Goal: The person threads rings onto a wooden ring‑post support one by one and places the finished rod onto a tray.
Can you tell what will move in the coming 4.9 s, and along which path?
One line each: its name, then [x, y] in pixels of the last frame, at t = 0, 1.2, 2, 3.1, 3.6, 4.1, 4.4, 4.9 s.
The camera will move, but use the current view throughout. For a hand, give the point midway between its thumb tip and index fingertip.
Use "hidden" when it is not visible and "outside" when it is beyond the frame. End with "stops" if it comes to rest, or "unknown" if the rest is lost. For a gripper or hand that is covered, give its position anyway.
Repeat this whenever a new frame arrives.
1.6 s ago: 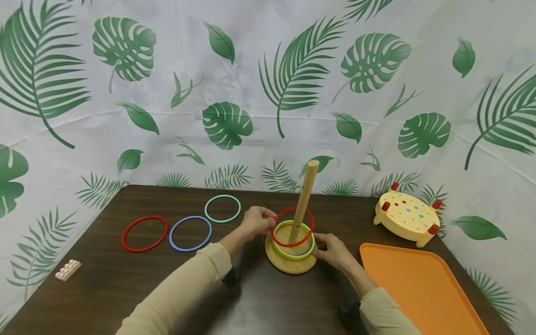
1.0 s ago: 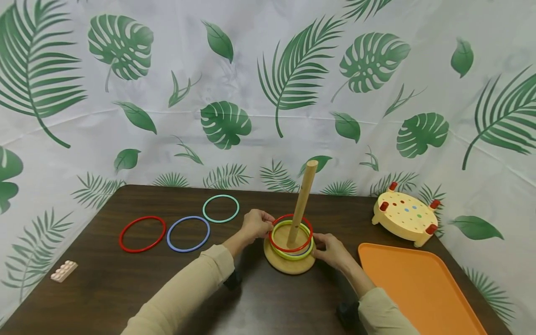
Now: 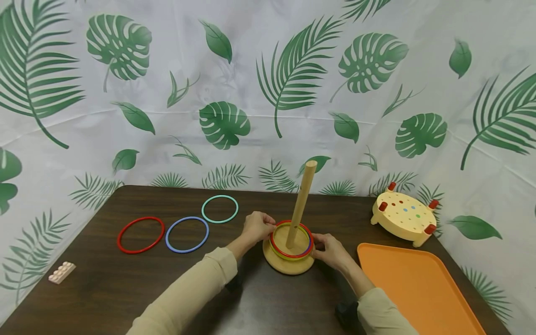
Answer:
light blue ring: [188, 234] [188, 234] [188, 234] [188, 234] [188, 235] [190, 239] [192, 241] [215, 222]
left hand: [279, 227] [241, 216] [192, 211] [185, 218] [182, 222] [182, 229] [183, 230] [206, 213]

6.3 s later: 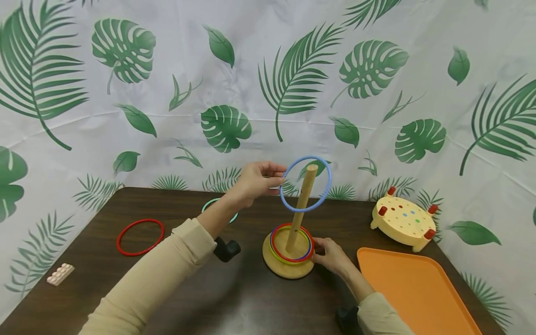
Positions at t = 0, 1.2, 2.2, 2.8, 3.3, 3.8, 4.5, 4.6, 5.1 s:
light blue ring: [306, 184] [296, 224] [292, 240] stops
left hand: [288, 177] [281, 217] [278, 230] [279, 231] [278, 230] [252, 220] [192, 214] [182, 215] [146, 219]

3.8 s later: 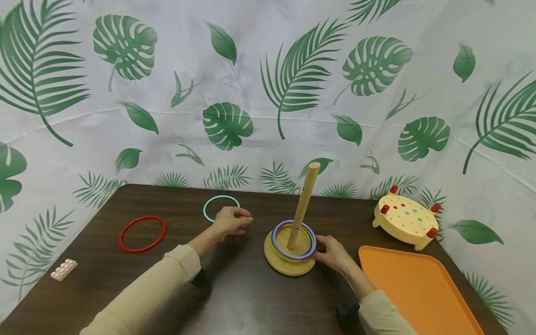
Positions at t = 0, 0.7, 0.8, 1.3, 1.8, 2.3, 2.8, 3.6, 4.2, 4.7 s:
red ring: [142, 234] [142, 234] [142, 234] [142, 234] [142, 234] [142, 234] [143, 234] [145, 233] [163, 215] [198, 198]
left hand: [253, 218] [194, 212] [184, 213] [148, 216] [131, 223] [125, 228] [126, 232] [126, 235] [149, 219] [185, 197]

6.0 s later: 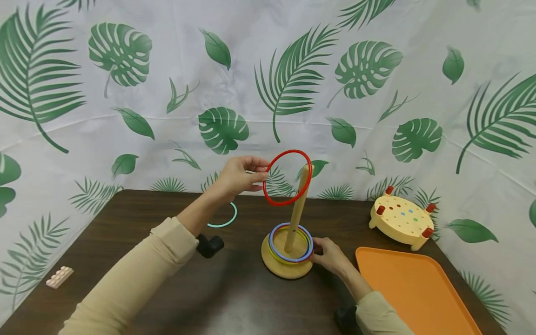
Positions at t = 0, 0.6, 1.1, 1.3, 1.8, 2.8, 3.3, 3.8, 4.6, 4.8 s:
red ring: [287, 178] [304, 184] [300, 200] [295, 210] [292, 227] [292, 239] stops
left hand: [272, 172] [288, 179] [285, 195] [282, 205] [277, 220] [279, 229] stops

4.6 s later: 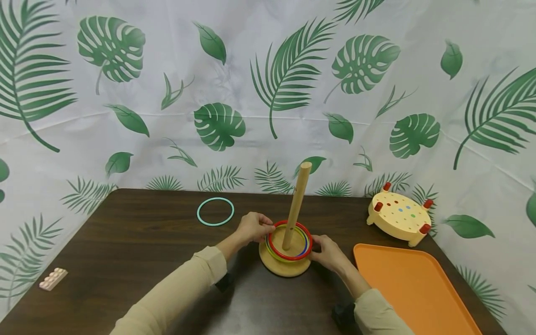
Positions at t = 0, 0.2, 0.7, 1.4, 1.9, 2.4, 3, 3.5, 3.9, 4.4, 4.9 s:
mint green ring: [215, 211] [215, 211] [215, 211] [215, 211] [215, 211] [215, 212] [214, 219] [212, 220] [212, 221] [218, 208] [233, 186]
left hand: [276, 227] [275, 225] [245, 212] [198, 211] [197, 211] [199, 212] [199, 216] [198, 218] [197, 218] [203, 207] [220, 186]

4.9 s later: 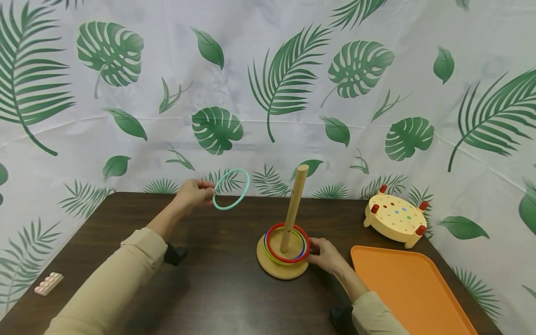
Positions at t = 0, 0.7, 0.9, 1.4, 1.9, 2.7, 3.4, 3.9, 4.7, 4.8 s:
mint green ring: [231, 189] [272, 175] [285, 177] [300, 193] [292, 227] [289, 238] stops
left hand: [218, 189] [258, 172] [269, 172] [284, 188] [277, 218] [275, 225] [275, 226] [274, 222] [292, 230] [292, 231]

